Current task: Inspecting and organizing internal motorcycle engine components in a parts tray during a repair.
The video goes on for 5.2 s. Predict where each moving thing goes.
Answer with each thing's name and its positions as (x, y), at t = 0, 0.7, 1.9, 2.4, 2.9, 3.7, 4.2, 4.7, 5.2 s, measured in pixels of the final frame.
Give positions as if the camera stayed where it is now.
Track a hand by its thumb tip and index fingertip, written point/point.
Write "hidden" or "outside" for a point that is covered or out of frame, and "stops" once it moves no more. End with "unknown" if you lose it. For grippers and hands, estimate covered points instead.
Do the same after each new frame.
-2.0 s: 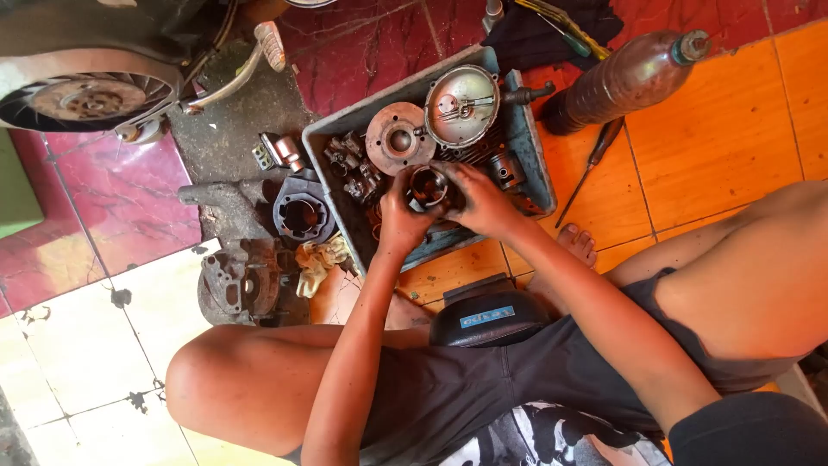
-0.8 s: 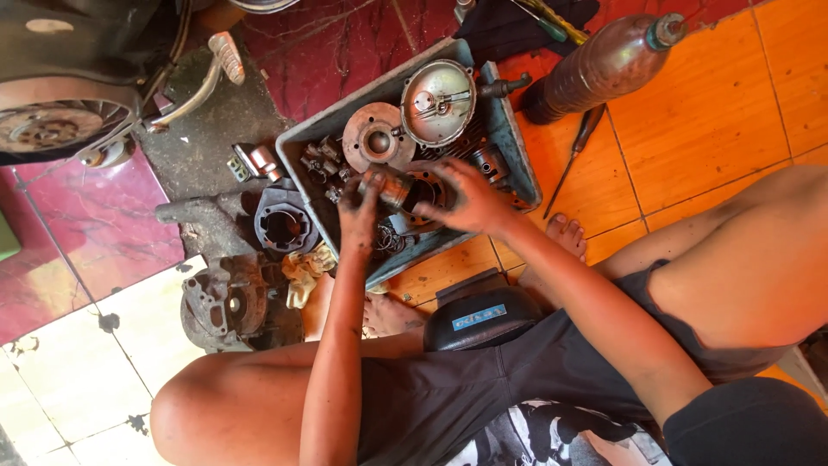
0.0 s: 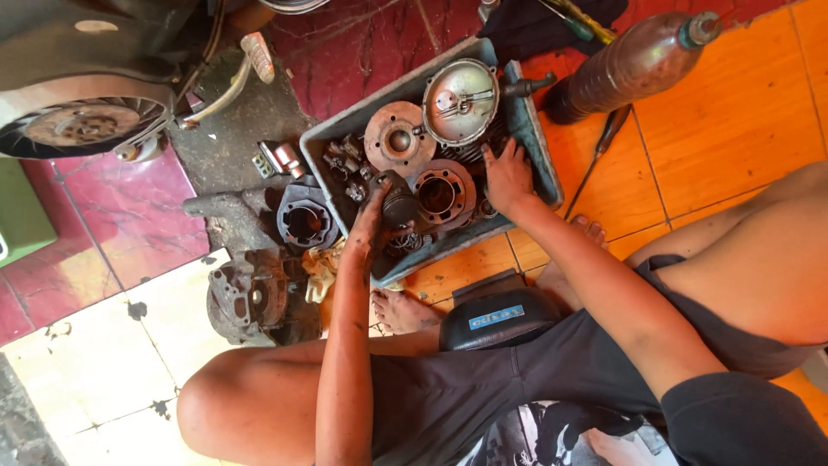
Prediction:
dark-crowned worn piston: (399, 207) (423, 182) hidden (509, 161) stops
shiny metal piston: (513, 168) (518, 169) (459, 181) (444, 192) (431, 202) (439, 198) stops
left hand: (390, 177)/(394, 187) (457, 179)/(418, 174) (483, 244)/(467, 224) (418, 185)/(416, 195) (428, 193)/(426, 192) (428, 191)/(421, 192) (430, 194)/(423, 194) (427, 192)/(419, 200) (425, 199)/(421, 203)
right hand: (488, 184)/(487, 146) (518, 147)/(533, 121) (456, 198)/(450, 166) (436, 218)/(422, 184) (432, 219)/(415, 179) (452, 186)/(454, 178) (449, 187)/(450, 177) (458, 188)/(468, 183) (453, 192)/(460, 186)

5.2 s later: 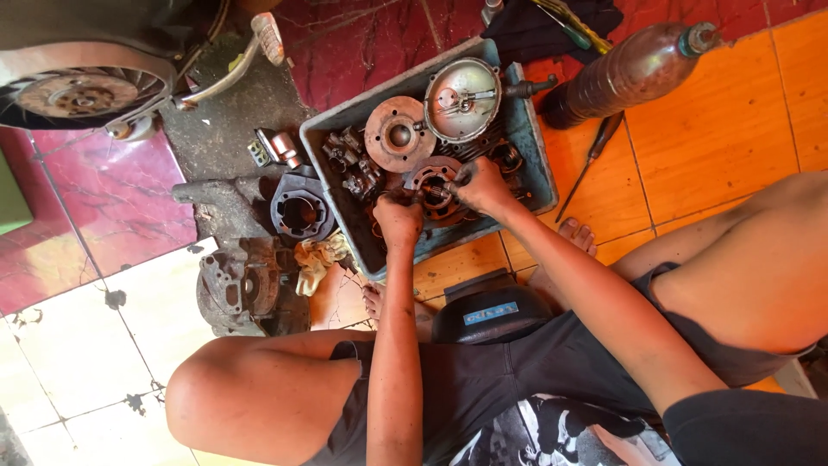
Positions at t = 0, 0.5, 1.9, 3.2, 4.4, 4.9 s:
large plastic oil bottle with red straw: (624, 74) (624, 74) (624, 74) (624, 74) (645, 160) (625, 173)
left hand: (421, 192)/(416, 196) (424, 188)/(418, 195) (415, 198)/(415, 196) (432, 178)/(431, 178) (404, 167)/(412, 167) (419, 187)/(420, 178)
right hand: (448, 187)/(455, 182) (445, 183)/(446, 180) (441, 177)/(444, 181) (588, 117)/(687, 125) (568, 187)/(519, 153) (542, 189)/(491, 162)

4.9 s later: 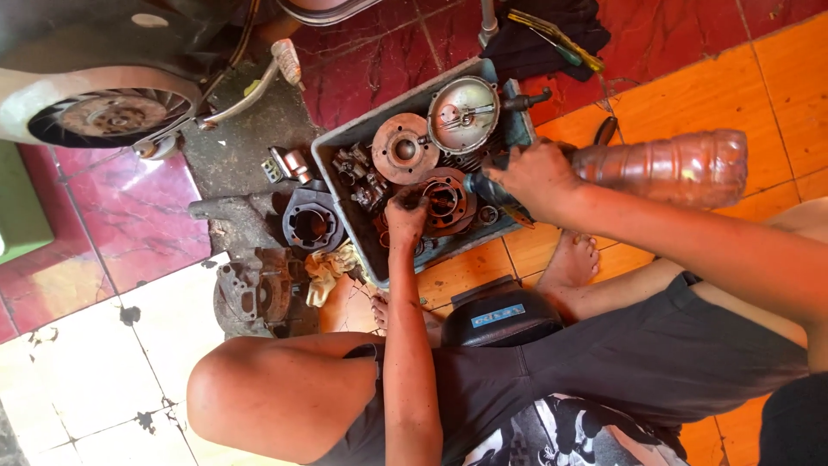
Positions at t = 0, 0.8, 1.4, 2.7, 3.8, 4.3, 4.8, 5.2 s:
large plastic oil bottle with red straw: (621, 173) (563, 81) (627, 100) (610, 139) (664, 184) (648, 210) (659, 208) (667, 213)
left hand: (424, 195)/(424, 187) (433, 197)/(433, 185) (430, 196)/(426, 192) (441, 185)/(432, 178) (463, 217)/(422, 214) (437, 219)/(417, 197) (458, 217)/(419, 202) (465, 212)/(417, 191)
right hand: (542, 192)/(492, 169) (511, 163)/(456, 165) (525, 175)/(489, 168) (581, 173)/(562, 127) (585, 204)/(543, 180) (569, 210)/(525, 200) (579, 214)/(547, 209) (562, 193)/(545, 185)

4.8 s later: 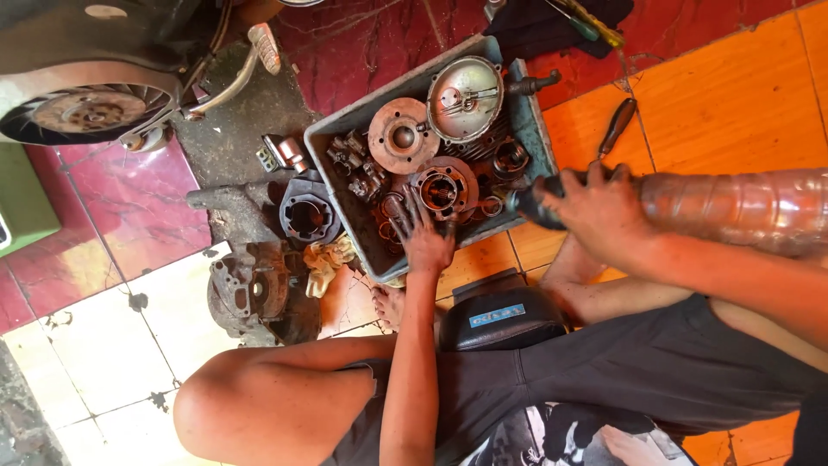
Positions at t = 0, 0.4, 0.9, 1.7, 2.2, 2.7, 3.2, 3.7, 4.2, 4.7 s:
large plastic oil bottle with red straw: (679, 208) (688, 215) (667, 218) (653, 145) (649, 117) (619, 124) (647, 63) (632, 57) (623, 57) (623, 57)
left hand: (460, 210)/(420, 192) (467, 205)/(418, 180) (465, 219)/(417, 185) (466, 204)/(420, 191) (466, 210)/(416, 184) (458, 202)/(418, 172) (460, 196)/(450, 191) stops
right hand: (590, 212)/(555, 205) (572, 188)/(554, 180) (568, 228)/(531, 215) (497, 197)/(487, 191) (510, 188)/(482, 175) (595, 166)/(579, 92) (613, 95)/(697, 6) (604, 79)/(687, 6) (687, 25)/outside (681, 24)/(701, 3)

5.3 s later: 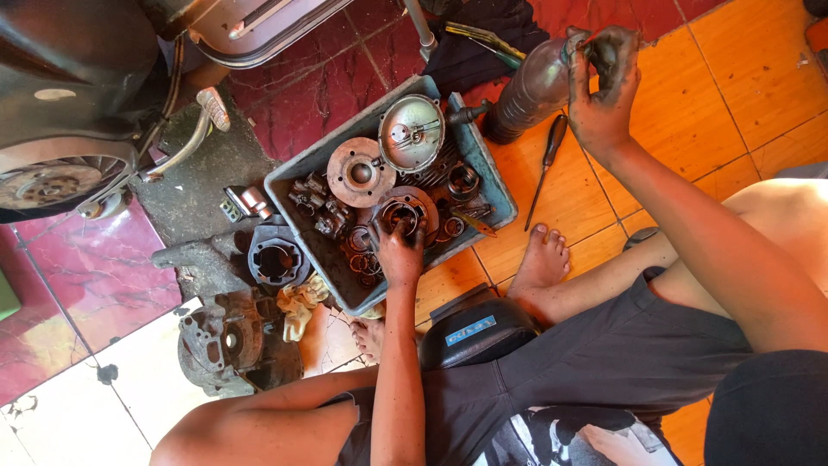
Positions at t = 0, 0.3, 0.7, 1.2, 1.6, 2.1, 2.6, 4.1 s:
rusty finned cylinder block: (406, 215) (406, 215) (406, 217) (407, 215) (406, 217) (403, 222) (403, 226) (404, 232)
left hand: (422, 225)/(410, 222) (422, 224)/(409, 221) (423, 227)/(410, 219) (423, 225)/(409, 221) (424, 212)/(418, 219) (415, 218)/(404, 214) (378, 228)/(361, 219) (383, 231)/(376, 214)
right hand: (583, 49)/(590, 39) (588, 49)/(614, 32) (577, 41)/(580, 41) (574, 41)/(585, 45) (489, 178)/(512, 196) (433, 216)/(443, 211) (404, 219)/(422, 203) (402, 213)/(404, 223)

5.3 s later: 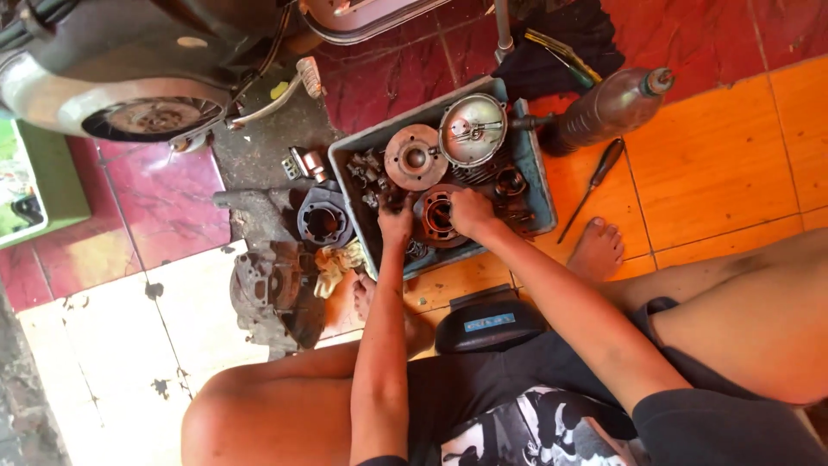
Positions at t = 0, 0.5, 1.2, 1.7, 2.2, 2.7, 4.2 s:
rusty finned cylinder block: (441, 216) (454, 218) (452, 221) (451, 218) (450, 212) (456, 212) (476, 211)
left hand: (410, 190)/(395, 188) (422, 205)/(402, 204) (416, 228)/(409, 226) (414, 213)/(407, 215) (434, 217)/(409, 222) (428, 219)/(425, 207) (438, 197)/(441, 202)
right hand: (454, 216)/(456, 214) (468, 227)/(473, 228) (470, 231)/(478, 232) (474, 216)/(481, 227) (478, 208)/(483, 200) (470, 204)/(475, 208) (513, 202)/(513, 196)

